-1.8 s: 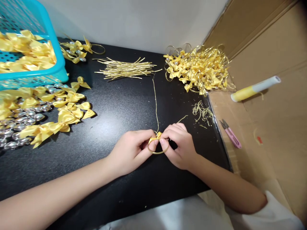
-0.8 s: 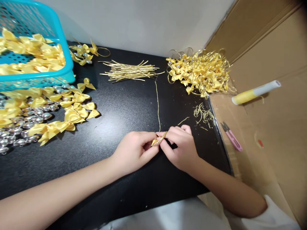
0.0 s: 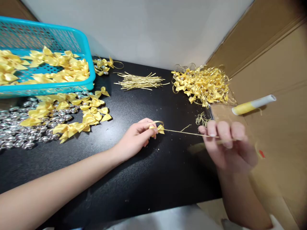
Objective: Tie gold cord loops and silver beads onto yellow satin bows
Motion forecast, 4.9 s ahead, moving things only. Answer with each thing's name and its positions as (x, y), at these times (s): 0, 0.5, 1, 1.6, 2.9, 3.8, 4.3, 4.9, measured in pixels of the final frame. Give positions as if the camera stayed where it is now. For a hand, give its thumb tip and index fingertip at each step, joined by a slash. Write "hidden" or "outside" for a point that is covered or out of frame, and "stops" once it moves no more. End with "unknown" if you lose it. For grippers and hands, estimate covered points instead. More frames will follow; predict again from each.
yellow satin bow with gold loop and silver bead: (158, 128) (156, 126) (145, 113) (142, 109) (138, 107) (155, 130) (158, 135) (161, 140)
long thin gold thread: (186, 133) (191, 140) (165, 137) (166, 130) (165, 122) (171, 133) (169, 135) (167, 133)
left hand: (157, 131)/(154, 139) (157, 128)/(157, 134) (146, 116)/(137, 117) (143, 113)/(136, 115) (138, 110)/(129, 113) (156, 133)/(151, 137) (161, 135)/(153, 143) (163, 141)/(156, 150)
right hand: (242, 137)/(235, 148) (272, 144)/(273, 149) (180, 139)/(181, 143) (187, 126)/(188, 130) (186, 129)/(188, 133) (180, 137)/(181, 139) (173, 141)/(170, 138) (169, 143)/(167, 145)

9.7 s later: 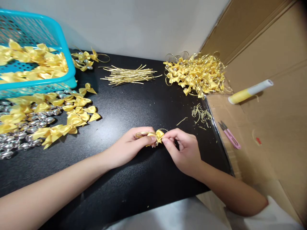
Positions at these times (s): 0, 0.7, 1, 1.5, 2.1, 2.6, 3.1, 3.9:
yellow satin bow with gold loop and silver bead: (157, 136) (156, 136) (157, 136) (156, 136) (156, 135) (156, 137) (157, 137) (155, 128)
long thin gold thread: (164, 129) (164, 129) (164, 129) (164, 129) (164, 130) (165, 144) (163, 129) (170, 131)
left hand: (158, 138)/(153, 148) (158, 140)/(151, 148) (158, 139)/(151, 148) (156, 140)/(150, 148) (155, 137)/(150, 146) (158, 139)/(151, 149) (159, 140)/(153, 151) (155, 129)/(151, 139)
right hand: (165, 139)/(163, 144) (163, 139)/(162, 144) (164, 138)/(163, 143) (164, 137)/(163, 143) (165, 137)/(163, 141) (168, 135)/(165, 137) (160, 139)/(161, 139) (188, 129)/(187, 132)

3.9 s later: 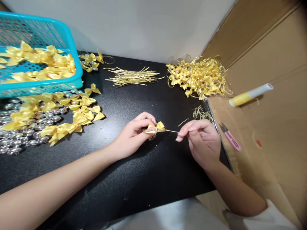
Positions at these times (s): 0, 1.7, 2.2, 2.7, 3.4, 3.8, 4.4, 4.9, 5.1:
yellow satin bow with gold loop and silver bead: (157, 128) (150, 118) (149, 117) (151, 116) (161, 131) stops
long thin gold thread: (172, 131) hidden hidden (189, 120) (171, 130) stops
left hand: (157, 129)/(153, 139) (152, 119)/(146, 127) (150, 117)/(145, 125) (151, 117)/(147, 127) (159, 132)/(156, 142) (163, 136)/(159, 142) (160, 132)/(161, 143) (161, 132)/(156, 144) (162, 133)/(157, 145)

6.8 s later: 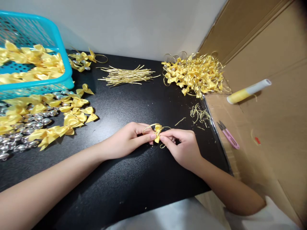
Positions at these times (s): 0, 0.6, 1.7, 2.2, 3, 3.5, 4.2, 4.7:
left hand: (158, 137)/(152, 148) (159, 137)/(153, 148) (157, 138)/(154, 137) (154, 134)/(153, 138) (155, 136)/(154, 135) (154, 133)/(153, 138) (155, 138)/(153, 140) (154, 135)/(153, 136)

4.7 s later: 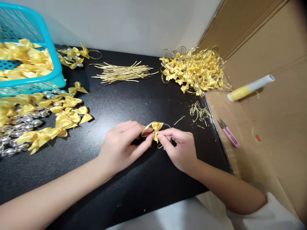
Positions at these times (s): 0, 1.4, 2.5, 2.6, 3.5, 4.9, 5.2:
long thin gold thread: (167, 125) (167, 125) (167, 126) (167, 125) (167, 126) (163, 141) (165, 126)
left hand: (152, 136)/(151, 137) (153, 137)/(153, 141) (151, 139)/(151, 140) (151, 138)/(151, 140) (151, 138)/(153, 143) (155, 136)/(152, 136) (155, 139)/(154, 138)
right hand: (159, 136)/(156, 139) (159, 136)/(156, 140) (159, 137)/(155, 140) (159, 137)/(155, 140) (159, 137)/(156, 141) (163, 132)/(161, 133) (159, 135)/(156, 133)

